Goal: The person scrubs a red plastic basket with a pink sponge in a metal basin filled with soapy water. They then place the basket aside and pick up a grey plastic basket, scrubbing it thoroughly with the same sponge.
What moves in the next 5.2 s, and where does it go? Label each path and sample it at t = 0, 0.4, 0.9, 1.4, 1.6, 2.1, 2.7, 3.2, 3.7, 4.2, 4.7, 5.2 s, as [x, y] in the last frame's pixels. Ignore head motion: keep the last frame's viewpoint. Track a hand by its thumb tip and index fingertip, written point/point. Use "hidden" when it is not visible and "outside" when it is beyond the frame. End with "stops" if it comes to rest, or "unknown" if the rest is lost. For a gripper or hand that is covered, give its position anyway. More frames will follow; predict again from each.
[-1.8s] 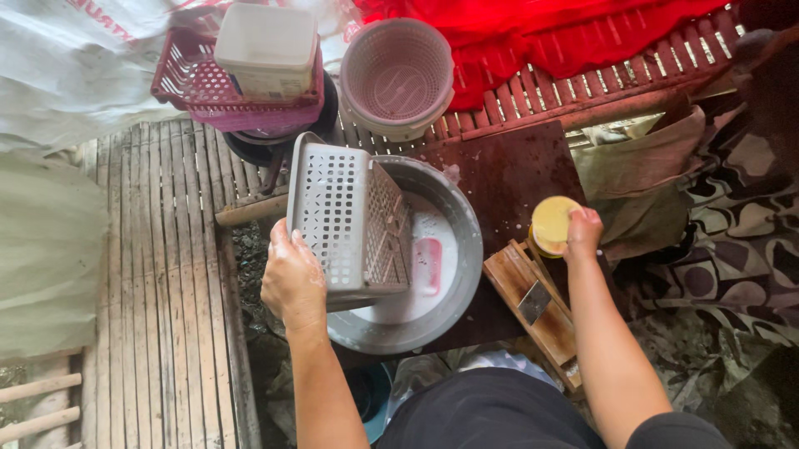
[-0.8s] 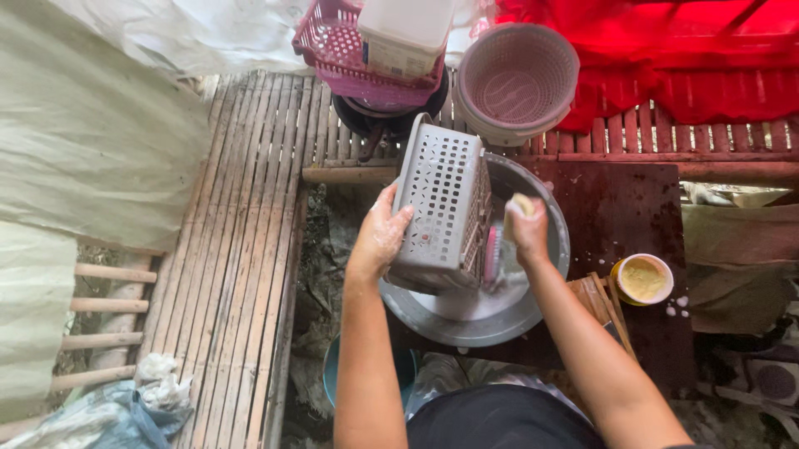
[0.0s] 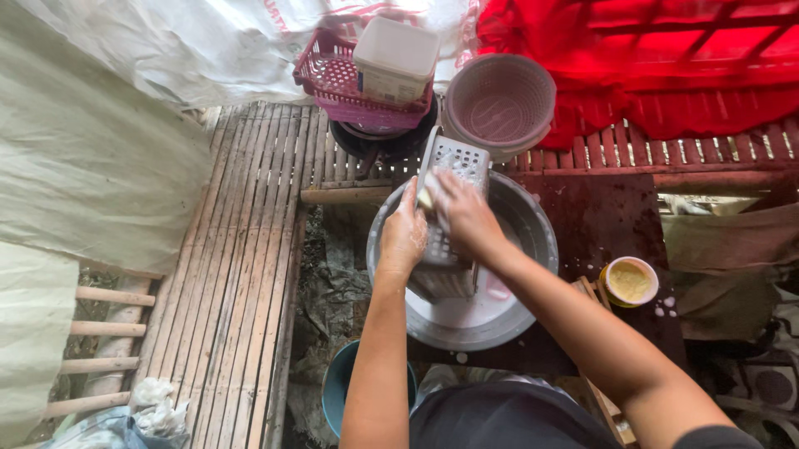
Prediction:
grey perforated plastic basket: [449, 218] [449, 216] [448, 221] [435, 263] [425, 260] [428, 253] [430, 229] [428, 225] [425, 245] [436, 237] [446, 225] [482, 203]
round yellow sponge: [426, 198] [426, 192] [428, 196] [437, 190] [446, 190] [457, 201] [483, 216] [500, 227] [432, 194] [460, 211] [531, 146] [474, 138]
left hand: [421, 211]/[414, 178] [418, 205]/[408, 180] [420, 202]/[409, 195] [425, 197]/[417, 196] [425, 199]/[411, 195] [417, 206]/[405, 218] [409, 201]/[400, 194] [399, 195]/[392, 192] [393, 178]/[392, 194] [391, 178]/[393, 194] [326, 205]/[353, 227] [411, 215]/[418, 214]
right hand: [438, 211]/[430, 184] [432, 205]/[431, 194] [430, 205]/[429, 197] [443, 195]/[442, 179] [449, 201]/[448, 171] [461, 203]/[459, 185] [499, 230]/[499, 229] [490, 227]/[499, 214] [429, 191]/[431, 175] [446, 206]/[451, 206] [536, 120]/[528, 133] [462, 139]/[459, 135]

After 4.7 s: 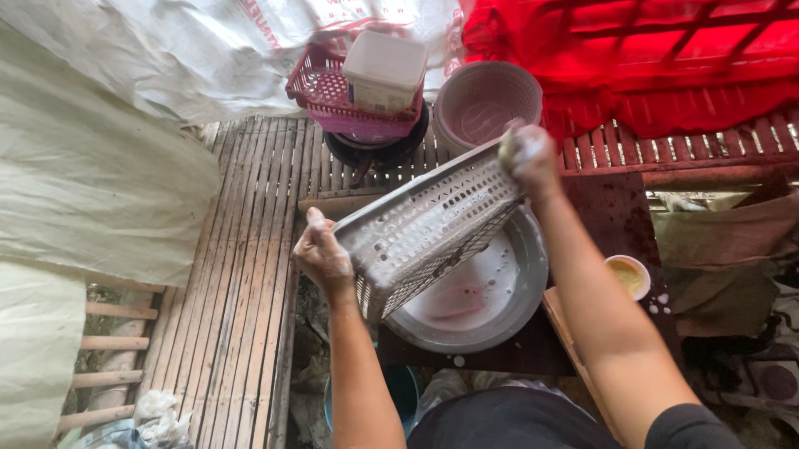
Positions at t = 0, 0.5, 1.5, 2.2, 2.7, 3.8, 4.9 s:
grey perforated plastic basket: [431, 231] [465, 208] [441, 230] [423, 218] [423, 220] [393, 231] [412, 226]
round yellow sponge: [511, 150] [451, 146] hidden [384, 203] [372, 193] [478, 255] [478, 255]
pink scrub brush: [456, 303] [456, 303] [456, 303] [456, 303] [456, 303] [456, 303] [393, 197]
left hand: [312, 217]/[339, 238] [397, 223]/[406, 221] [395, 248]/[389, 241] [386, 210]/[379, 196] [388, 206]/[385, 192] [348, 235]/[343, 231] [366, 214]/[366, 211]
right hand: [513, 125]/[507, 138] [440, 147]/[437, 143] [473, 287]/[472, 270] [387, 202]/[395, 186] [373, 198]/[374, 191] [473, 261]/[475, 247] [408, 210]/[416, 200]

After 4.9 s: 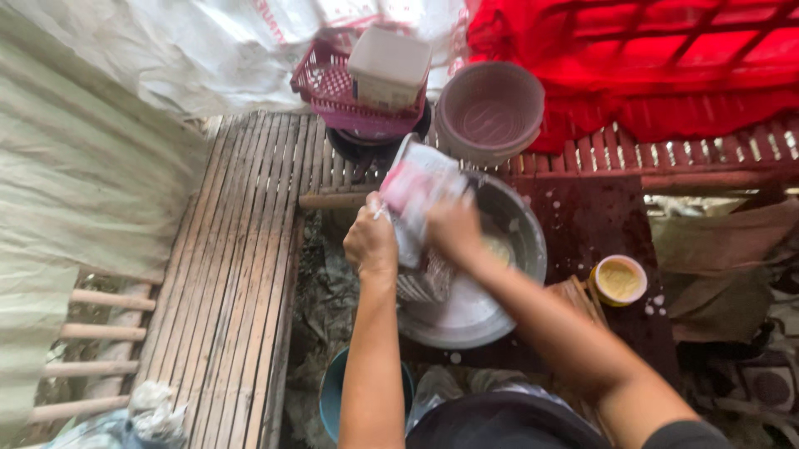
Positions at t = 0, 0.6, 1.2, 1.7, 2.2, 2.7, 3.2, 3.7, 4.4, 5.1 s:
grey perforated plastic basket: [422, 218] [418, 224] [405, 229] [407, 225] [402, 229] [398, 243] [412, 241] [413, 239] [421, 241] [421, 240]
round yellow sponge: [497, 252] [497, 252] [497, 252] [497, 252] [497, 252] [496, 252] [489, 251] [481, 249] [597, 229] [613, 275]
pink scrub brush: [407, 187] [438, 151] [435, 182] [445, 183] [430, 214] [483, 292] stops
left hand: [376, 205]/[376, 202] [374, 212]/[372, 212] [382, 208]/[358, 223] [364, 207]/[355, 220] [351, 215]/[350, 221] [339, 237]/[333, 230] [371, 231]/[372, 227] [382, 232]/[381, 224] stops
right hand: [418, 202]/[427, 193] [425, 180]/[431, 161] [431, 209]/[441, 186] [437, 195]/[447, 183] [427, 234]/[432, 220] [482, 270]/[489, 256] [471, 299]/[473, 289] [478, 258]/[481, 239] [589, 230]/[604, 221] [615, 273]/[623, 268]

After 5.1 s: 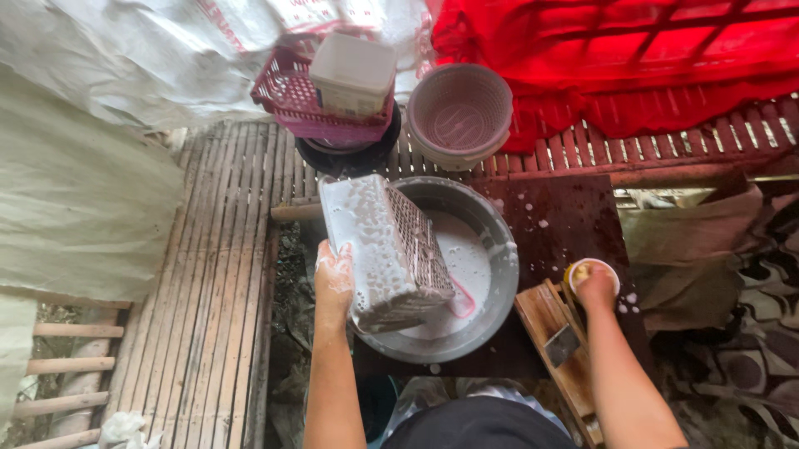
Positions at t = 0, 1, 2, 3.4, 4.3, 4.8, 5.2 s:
grey perforated plastic basket: [385, 253] [365, 261] [368, 256] [374, 254] [376, 253] [374, 251] [382, 250]
round yellow sponge: [581, 273] [363, 229] [361, 223] [445, 239] stops
pink scrub brush: [461, 299] hidden hidden [457, 245] [379, 199] [383, 193] [381, 179]
left hand: [346, 246]/[343, 239] [343, 245]/[294, 238] [345, 239]/[301, 235] [334, 240]/[296, 235] [371, 226]/[305, 218] [377, 226]/[309, 214] [381, 230]/[314, 214]
right hand: [585, 269]/[592, 264] [373, 241]/[378, 224] [372, 230]/[376, 233] [458, 251]/[470, 234] [381, 226]/[392, 197] [385, 209]/[401, 194] [380, 198]/[381, 179]

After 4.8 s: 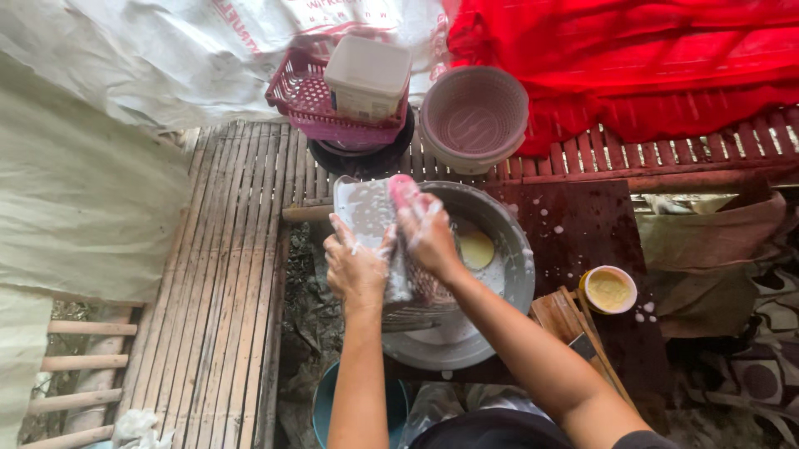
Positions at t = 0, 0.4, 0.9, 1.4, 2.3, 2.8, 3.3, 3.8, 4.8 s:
pink scrub brush: [406, 196] [406, 181] [396, 194] [427, 208] [482, 248] [419, 242] [433, 248] [426, 212] [441, 225]
left hand: [396, 228]/[328, 214] [401, 232]/[333, 213] [396, 228]/[329, 213] [396, 228]/[329, 214] [368, 238]/[309, 230] [361, 236]/[305, 234] [360, 236]/[305, 234] [362, 239]/[307, 236] [359, 243]/[306, 239]
right hand: [404, 210]/[420, 196] [400, 200]/[402, 181] [394, 221]/[396, 198] [425, 214]/[431, 200] [475, 253]/[489, 237] [421, 248]/[426, 232] [429, 258]/[432, 239] [424, 226]/[427, 214] [438, 233]/[441, 218]

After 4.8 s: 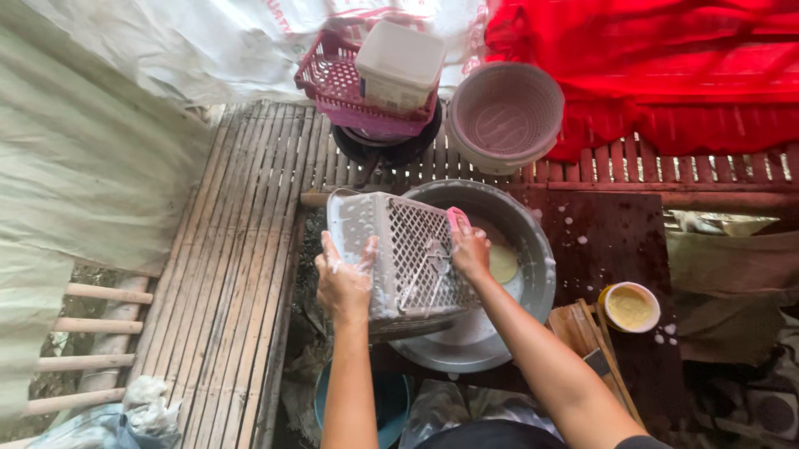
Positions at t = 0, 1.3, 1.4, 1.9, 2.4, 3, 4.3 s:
grey perforated plastic basket: [402, 259] [420, 248] [417, 251] [421, 252] [428, 235] [444, 235] [411, 257]
pink scrub brush: [458, 224] [410, 231] [447, 231] [423, 237] [435, 212] [426, 233] [477, 223]
left hand: [376, 240]/[322, 231] [375, 238]/[356, 219] [376, 238]/[360, 221] [368, 230]/[363, 219] [394, 184]/[400, 196] [411, 178]/[415, 195] [434, 185]/[417, 200]
right hand: [455, 233]/[459, 218] [418, 261]/[422, 236] [437, 247]/[441, 226] [423, 257]/[427, 234] [447, 223]/[456, 216] [439, 235]/[440, 220] [475, 247]/[482, 228]

